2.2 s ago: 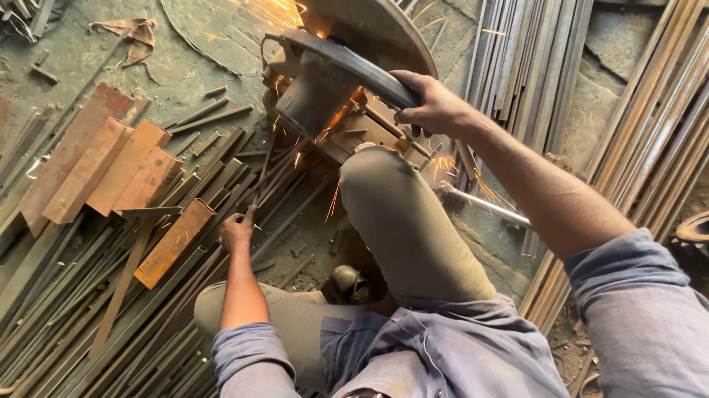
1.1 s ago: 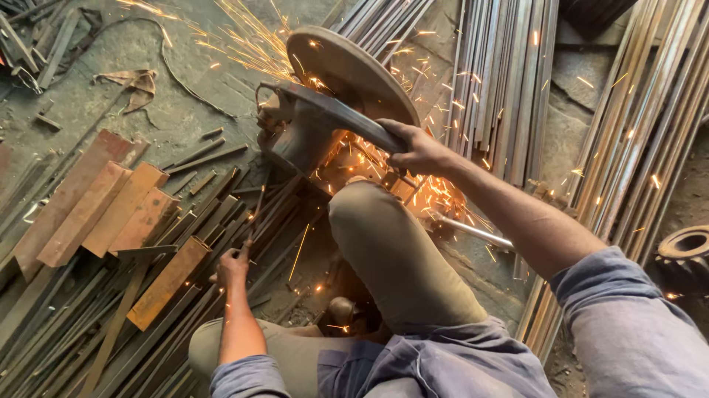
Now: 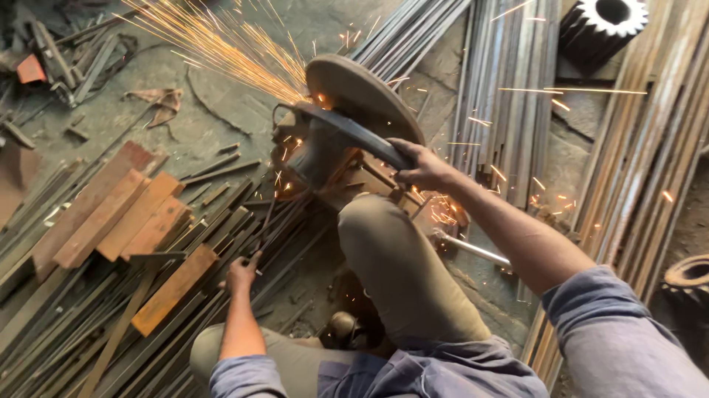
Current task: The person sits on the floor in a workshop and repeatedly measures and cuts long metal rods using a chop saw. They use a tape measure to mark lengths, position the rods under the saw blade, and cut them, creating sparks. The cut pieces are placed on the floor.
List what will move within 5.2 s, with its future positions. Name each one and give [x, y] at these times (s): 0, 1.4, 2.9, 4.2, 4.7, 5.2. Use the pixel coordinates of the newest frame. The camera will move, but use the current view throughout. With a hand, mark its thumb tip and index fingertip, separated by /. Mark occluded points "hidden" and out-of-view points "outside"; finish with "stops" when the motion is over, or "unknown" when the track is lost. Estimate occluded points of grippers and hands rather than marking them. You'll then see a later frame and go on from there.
chop saw: [343, 130] [306, 95] stops
long thin metal rod: [264, 243] [266, 252] [276, 255] [283, 255] [291, 230] [306, 223]
left hand: [265, 247]/[251, 256] [245, 270]/[232, 273] [238, 326]/[224, 324] [269, 269]/[264, 279] [284, 232]/[276, 239] [296, 229]/[295, 235]
right hand: [397, 177]/[384, 139] outside [295, 274]/[281, 249] [332, 218]/[333, 201] [353, 213]/[362, 190] [369, 204]/[372, 192]

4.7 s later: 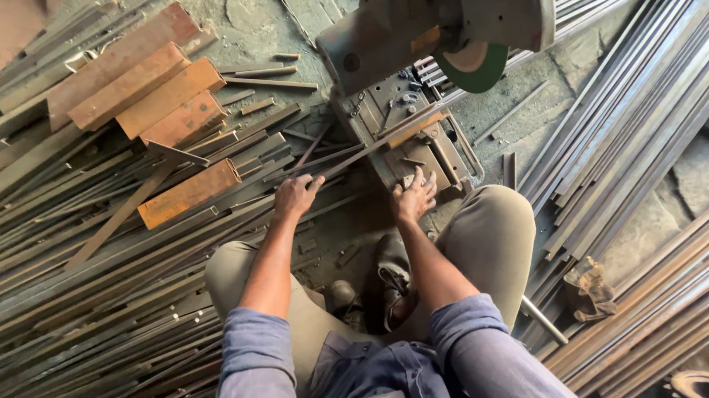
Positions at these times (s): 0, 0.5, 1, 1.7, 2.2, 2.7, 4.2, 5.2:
long thin metal rod: [327, 175] [341, 172] [372, 154] [342, 159] stops
small white tape measure: [411, 182] [415, 177] [391, 189] [431, 157] [349, 192] [328, 201] [418, 198] [309, 183]
left hand: [323, 178]/[310, 180] [333, 177]/[329, 181] [378, 175]/[360, 157] [369, 186]/[361, 154] [351, 192]/[340, 184] [331, 203]/[323, 186] [410, 205]/[405, 205] [321, 180]/[308, 177]
right hand: [398, 186]/[418, 166] [417, 183]/[427, 172] [393, 157]/[392, 158] [451, 124]/[445, 134] [578, 123]/[565, 126] [476, 159]/[467, 162] [509, 135]/[518, 125] [464, 127]/[458, 124]

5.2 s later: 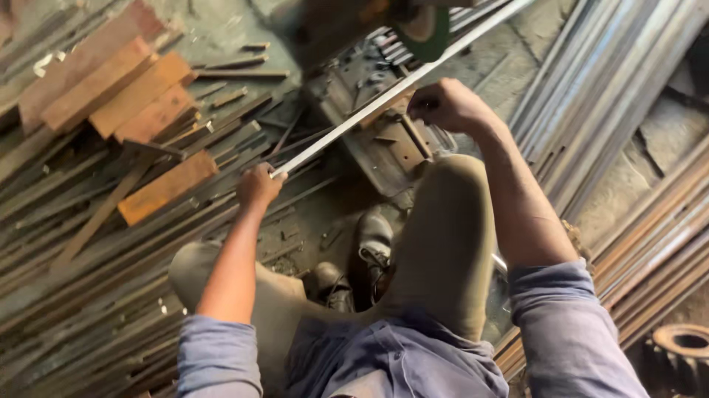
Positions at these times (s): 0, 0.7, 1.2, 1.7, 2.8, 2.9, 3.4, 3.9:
long thin metal rod: [290, 153] [273, 186] [279, 187] [278, 189] [313, 163] stops
small white tape measure: [269, 175] [255, 195] [253, 194] [252, 194] [290, 192] [294, 192] [297, 200] [331, 170]
left hand: [287, 174]/[273, 171] [284, 188]/[274, 184] [285, 185]/[274, 184] [283, 184]/[273, 184] [317, 187]/[302, 180] [320, 189]/[304, 184] [318, 199]/[305, 197] [347, 162]/[331, 163]
right hand: [420, 107]/[415, 106] [406, 143]/[407, 133] [331, 165]/[327, 161] [324, 165]/[321, 163] [418, 110]/[408, 115] [419, 106]/[407, 109] [405, 116]/[392, 121] [359, 141]/[346, 159]

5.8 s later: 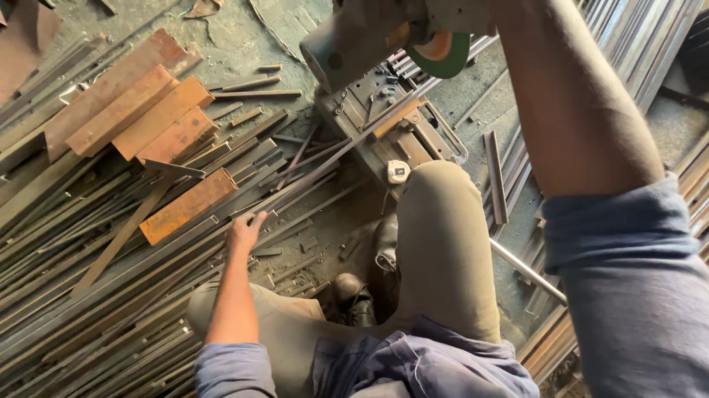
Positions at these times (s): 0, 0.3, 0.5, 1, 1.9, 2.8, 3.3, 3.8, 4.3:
chop saw: hidden hidden [406, 63] [417, 79] [416, 87] [421, 76] [415, 90] stops
long thin metal rod: [299, 186] [304, 179] [305, 172] [307, 173] [309, 172] [311, 179] [314, 175] [309, 183] [309, 188]
left hand: [265, 213]/[257, 220] [284, 191]/[275, 202] [288, 188]/[278, 195] [292, 183]/[282, 186] [291, 179]/[281, 184] [294, 185]/[279, 181] [295, 187]/[282, 183] [293, 193]/[278, 186] [291, 197]/[281, 191]

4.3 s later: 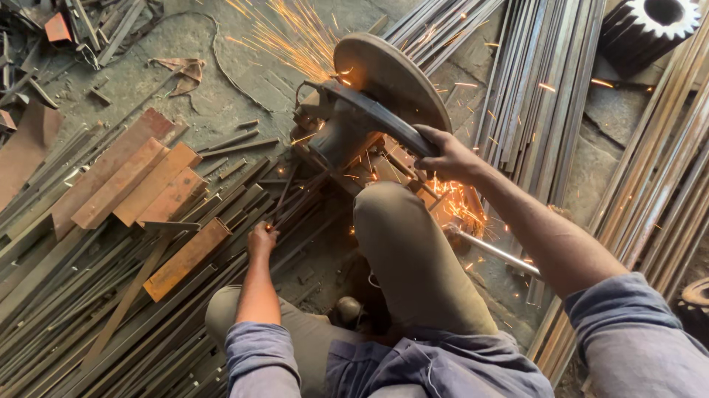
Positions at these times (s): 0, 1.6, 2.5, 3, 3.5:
chop saw: [371, 113] [357, 83] stops
long thin metal rod: [288, 210] [316, 186] [287, 213] [305, 202] [305, 202]
pink smartphone: hidden hidden [423, 386] [447, 343] outside
left hand: [281, 228]/[272, 224] [318, 193]/[301, 183] [277, 234]/[254, 234] unknown
right hand: [417, 167]/[411, 127] [344, 173]/[325, 127] [435, 342]/[377, 365] [407, 333]/[369, 372] [345, 293]/[345, 297]

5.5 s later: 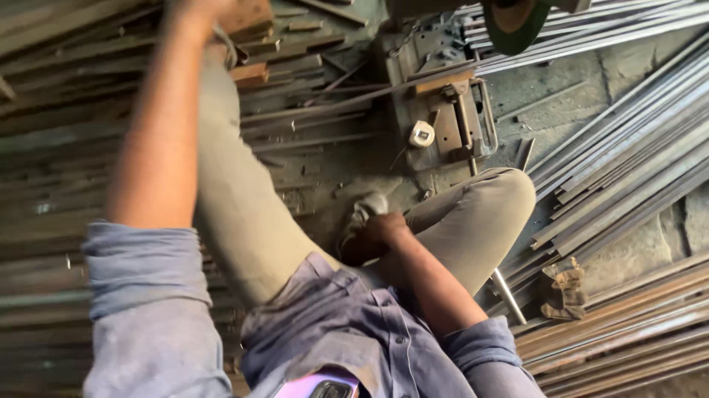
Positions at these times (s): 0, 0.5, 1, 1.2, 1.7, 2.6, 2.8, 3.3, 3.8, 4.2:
long thin metal rod: [343, 104] [343, 104] [342, 93] [346, 88] [394, 74] [396, 93] [400, 97] [407, 93] [436, 95] [436, 95]
small white tape measure: [421, 135] [421, 135] [421, 135] [421, 135] [421, 135] [421, 135] [412, 145] [410, 144] [390, 128] [388, 133]
right hand: [363, 230]/[373, 228] [433, 109]/[442, 113] [448, 115]/[455, 113] [445, 115]/[451, 110] [454, 109]/[455, 100] [440, 126]/[451, 122] [430, 129]/[445, 125] [419, 139]/[435, 129] [409, 122]/[414, 122] [404, 126]/[400, 128]

